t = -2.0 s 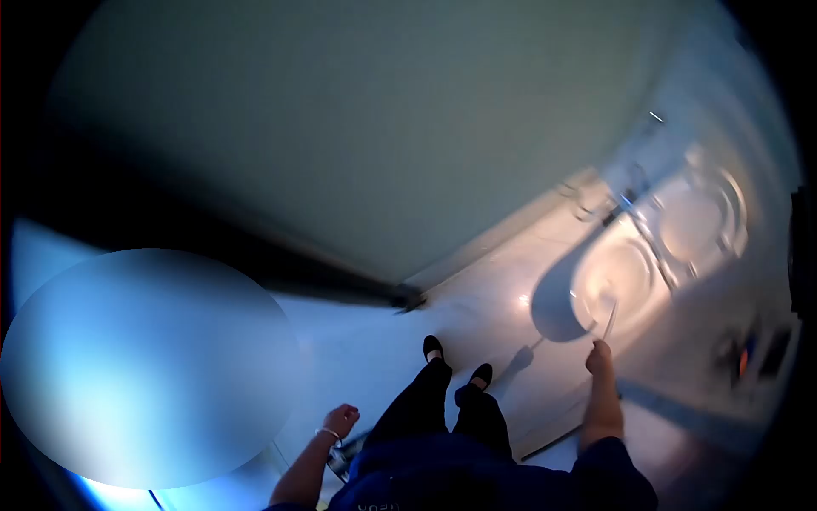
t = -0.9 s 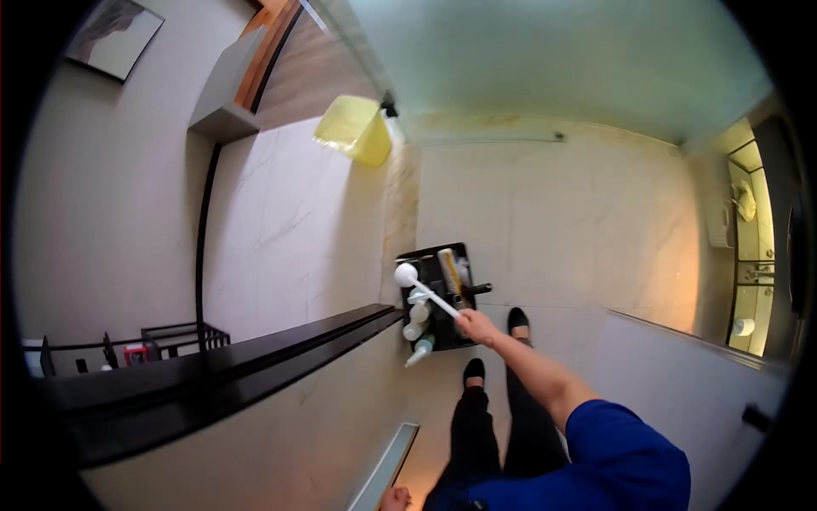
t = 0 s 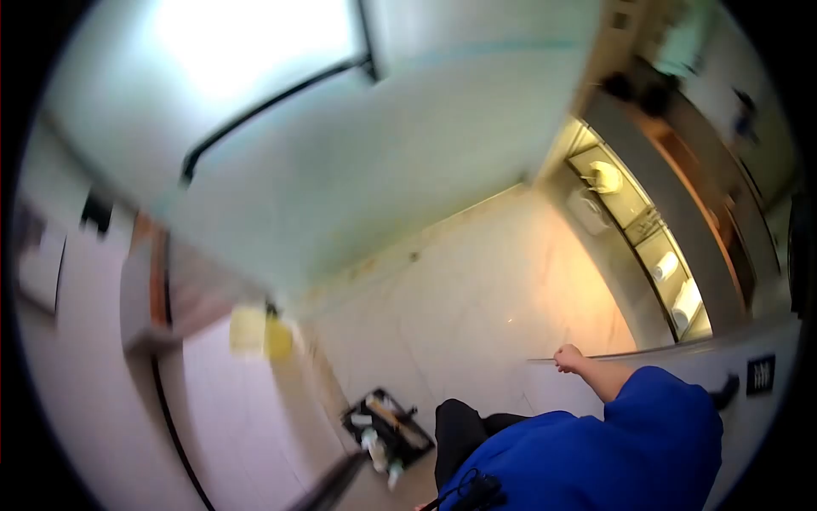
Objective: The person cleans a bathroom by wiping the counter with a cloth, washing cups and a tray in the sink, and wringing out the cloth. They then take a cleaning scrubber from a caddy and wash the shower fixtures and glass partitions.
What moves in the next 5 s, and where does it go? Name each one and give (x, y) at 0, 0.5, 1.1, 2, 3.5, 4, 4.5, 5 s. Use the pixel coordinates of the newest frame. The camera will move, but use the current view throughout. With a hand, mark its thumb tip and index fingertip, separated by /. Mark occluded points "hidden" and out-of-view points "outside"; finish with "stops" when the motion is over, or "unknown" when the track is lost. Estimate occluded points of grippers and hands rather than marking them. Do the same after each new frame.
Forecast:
black electric kettle: (656, 100) (656, 100) (656, 100) (663, 90) (634, 75) (628, 74) (608, 73) (596, 76)
purple cloth: (618, 87) (618, 87) (618, 87) (618, 87) (676, 146) (660, 118) stops
left hand: (418, 489)/(418, 492) (437, 283)/(432, 287) (573, 221)/(572, 223) (671, 104)/(665, 99) (633, 75)/(632, 70) (626, 75)/(625, 68) (607, 77)/(606, 71) (592, 82)/(591, 76)
right hand: (557, 357)/(554, 363) (575, 304)/(571, 305) (660, 295)/(657, 299) (720, 154)/(716, 151) (684, 141)/(686, 141) (661, 113)/(663, 109) (653, 107)/(657, 104) (665, 118)/(665, 114)

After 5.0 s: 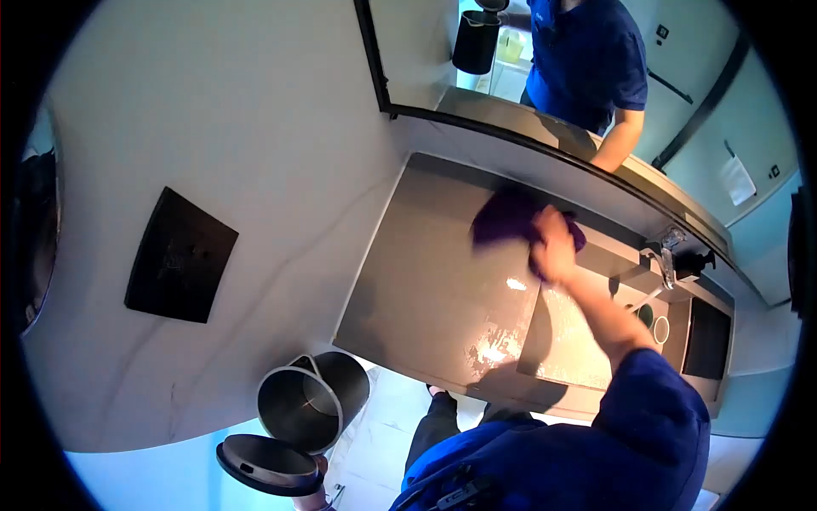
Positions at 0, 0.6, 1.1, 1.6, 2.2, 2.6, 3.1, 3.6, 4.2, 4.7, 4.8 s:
black electric kettle: (313, 402) (408, 286) (389, 275) stops
purple cloth: (521, 224) (577, 395) (642, 406) (740, 372) (714, 297) (651, 264) (717, 379) (716, 390) stops
black soap dispenser: (689, 266) (689, 266) (689, 266) (689, 266) (688, 282) (662, 343) (707, 291) (689, 266) stops
black rectangular tray: (707, 339) (707, 339) (707, 339) (707, 339) (707, 339) (707, 339) (707, 339) (707, 339) (693, 344) (682, 350) (671, 342)
left hand: (318, 459)/(306, 458) (376, 334)/(371, 323) (455, 370)/(446, 369) (696, 313)/(696, 295) (691, 296)/(687, 274) (662, 362)/(657, 338) (703, 307)/(708, 281) (691, 328)/(685, 317) (670, 363)/(665, 363) (643, 380)/(639, 386) (626, 371)/(619, 375)
right hand: (536, 241)/(534, 222) (575, 428)/(588, 400) (657, 417)/(663, 408) (755, 376)/(752, 366) (725, 292)/(731, 291) (662, 277)/(667, 265) (734, 380)/(730, 368) (723, 394)/(731, 382) (718, 354)/(717, 358) (716, 341)/(708, 341) (709, 338)/(702, 335)

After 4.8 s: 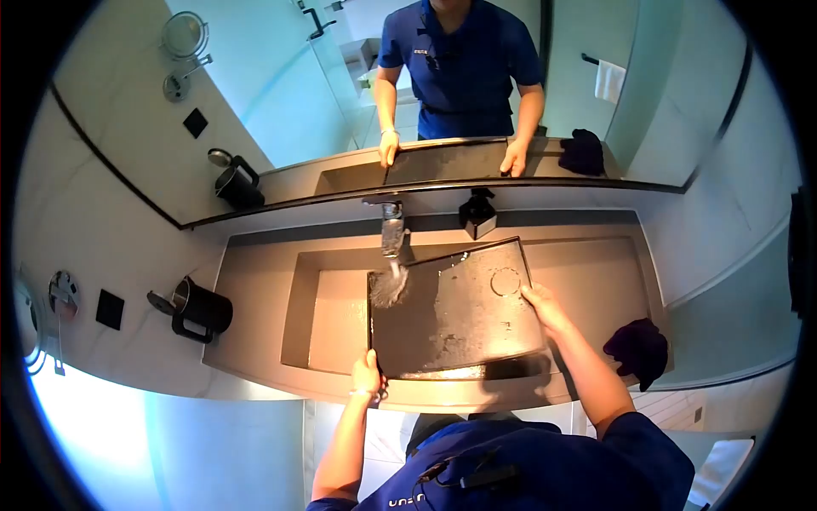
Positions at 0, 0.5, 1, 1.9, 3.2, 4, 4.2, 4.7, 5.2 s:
purple cloth: (637, 351) (637, 351) (637, 351) (637, 351) (637, 351) (642, 344) (667, 326) (662, 160) (223, 214)
black rectangular tray: (454, 310) (384, 316) (429, 302) (441, 354) (576, 329) stops
left hand: (373, 351)/(379, 357) (302, 333)/(302, 328) (353, 337)/(353, 332) (376, 323)/(376, 307) (530, 356)/(521, 344) (364, 329)/(365, 330) (373, 340)/(373, 339) (373, 364)/(372, 361) (324, 372)/(321, 370)
right hand: (524, 286)/(515, 287) (460, 315)/(448, 314) (487, 295)/(486, 293) (503, 385)/(497, 354) (564, 355)/(566, 347) (639, 344)/(666, 339) (679, 321)/(694, 321) (655, 150)/(669, 155) (217, 238)/(202, 226)

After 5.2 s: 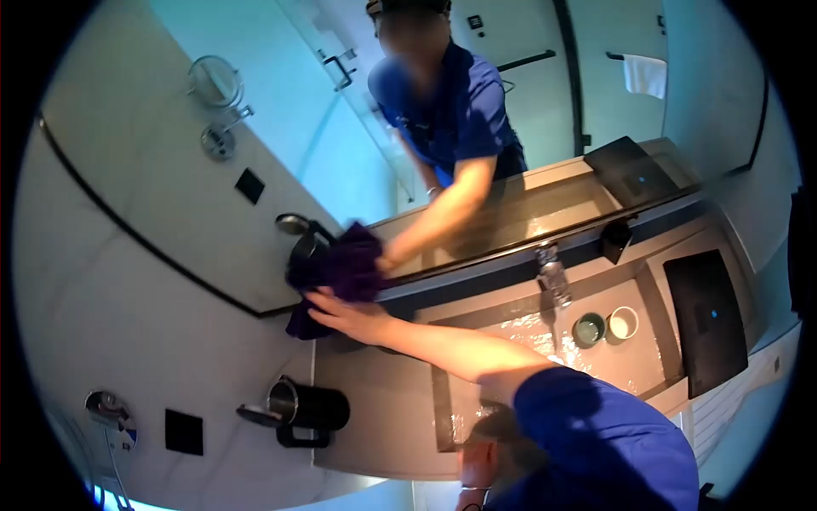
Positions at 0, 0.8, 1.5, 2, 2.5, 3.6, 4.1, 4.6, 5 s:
purple cloth: (334, 294) (695, 101) (476, 291) (452, 396) (558, 286) (393, 417) stops
dark green cup: (588, 330) (588, 330) (588, 330) (588, 330) (588, 330) (570, 317) (560, 336) stops
left hand: (494, 446)/(490, 445) (498, 448)/(488, 445) (487, 448)/(486, 446) (423, 381)/(429, 364) (536, 278)/(534, 266) (505, 335)/(499, 333) (539, 317)/(556, 322) stops
right hand: (335, 326)/(312, 315) (624, 112)/(632, 79) (489, 306)/(488, 283) (473, 389)/(468, 359) (575, 286)/(564, 267) (577, 337)/(580, 333) (570, 288)/(565, 277) (561, 294)/(553, 285) (575, 317)/(569, 314)

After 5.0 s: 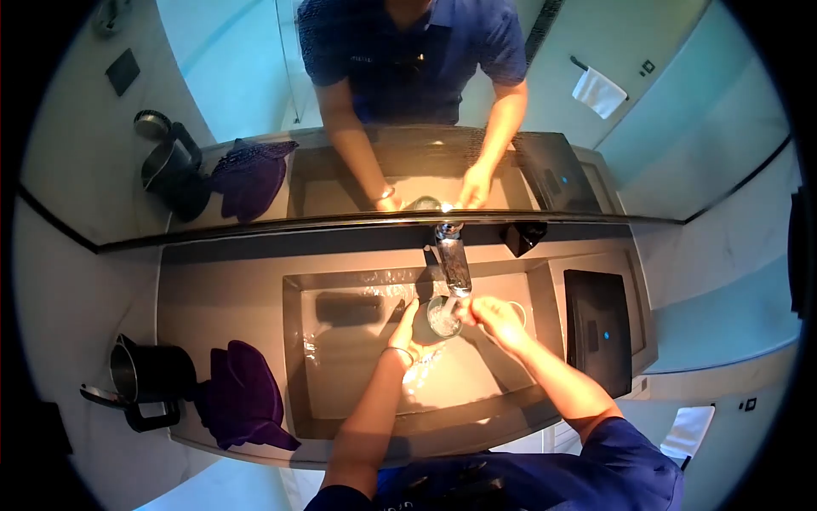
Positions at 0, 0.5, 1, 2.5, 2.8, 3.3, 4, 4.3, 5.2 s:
dark green cup: (440, 318) (426, 312) (455, 309) (402, 318) (337, 258) (325, 250) stops
white cup: (513, 314) (513, 314) (513, 314) (513, 314) (504, 318) (446, 307) (432, 324) (442, 324) (408, 281)
left hand: (415, 297)/(432, 304) (423, 290)/(423, 297) (449, 293)/(456, 300) (415, 325)/(397, 290) (352, 267)/(323, 231) (403, 300)/(408, 296) (433, 300)/(434, 304) (453, 313)/(444, 305) (422, 296)/(413, 255)
right hand: (470, 310)/(461, 303) (433, 321)/(427, 316) (478, 292)/(460, 298) (462, 326)/(454, 325) (505, 332)/(523, 297) (434, 322)/(449, 283) (443, 316)/(430, 319) (446, 296)/(432, 300) (482, 332)/(482, 333)

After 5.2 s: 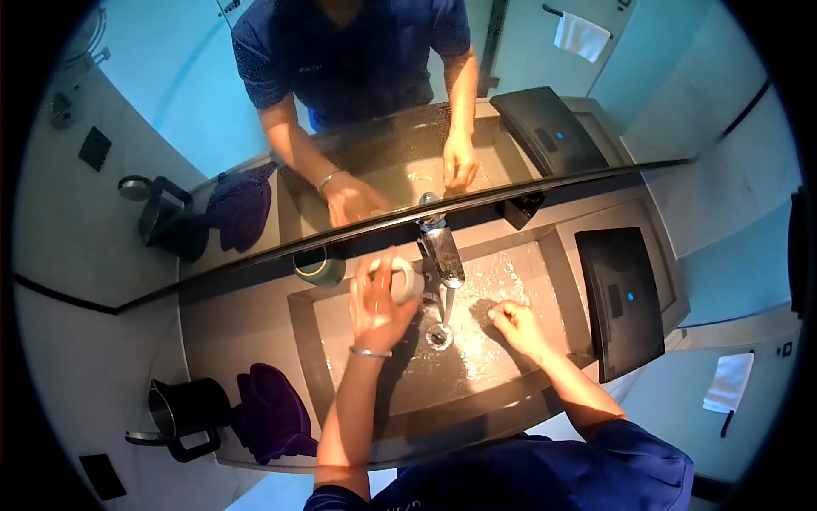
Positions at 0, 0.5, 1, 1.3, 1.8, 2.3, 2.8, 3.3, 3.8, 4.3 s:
purple cloth: (272, 414) (272, 414) (277, 408) (395, 362) (444, 315) (431, 325) (438, 337) (430, 313) (468, 310) (459, 368)
white cup: (400, 281) (385, 241) stops
left hand: (414, 295)/(394, 257) (377, 291)/(355, 266) (285, 417)/(258, 412) (373, 367)/(358, 354) (431, 342)/(416, 322) (382, 313)/(396, 305) (395, 327)/(390, 327) (408, 319)/(420, 319) (368, 351)/(364, 344) (326, 383)/(309, 379)
right hand: (488, 319)/(489, 319) (478, 310)/(478, 307) (417, 234)/(422, 224) (471, 236)/(462, 236) (460, 334)/(457, 322) (425, 329)/(430, 314) (461, 289)/(467, 287) (407, 340)/(415, 326) (476, 328)/(473, 320) (527, 347)/(512, 345)

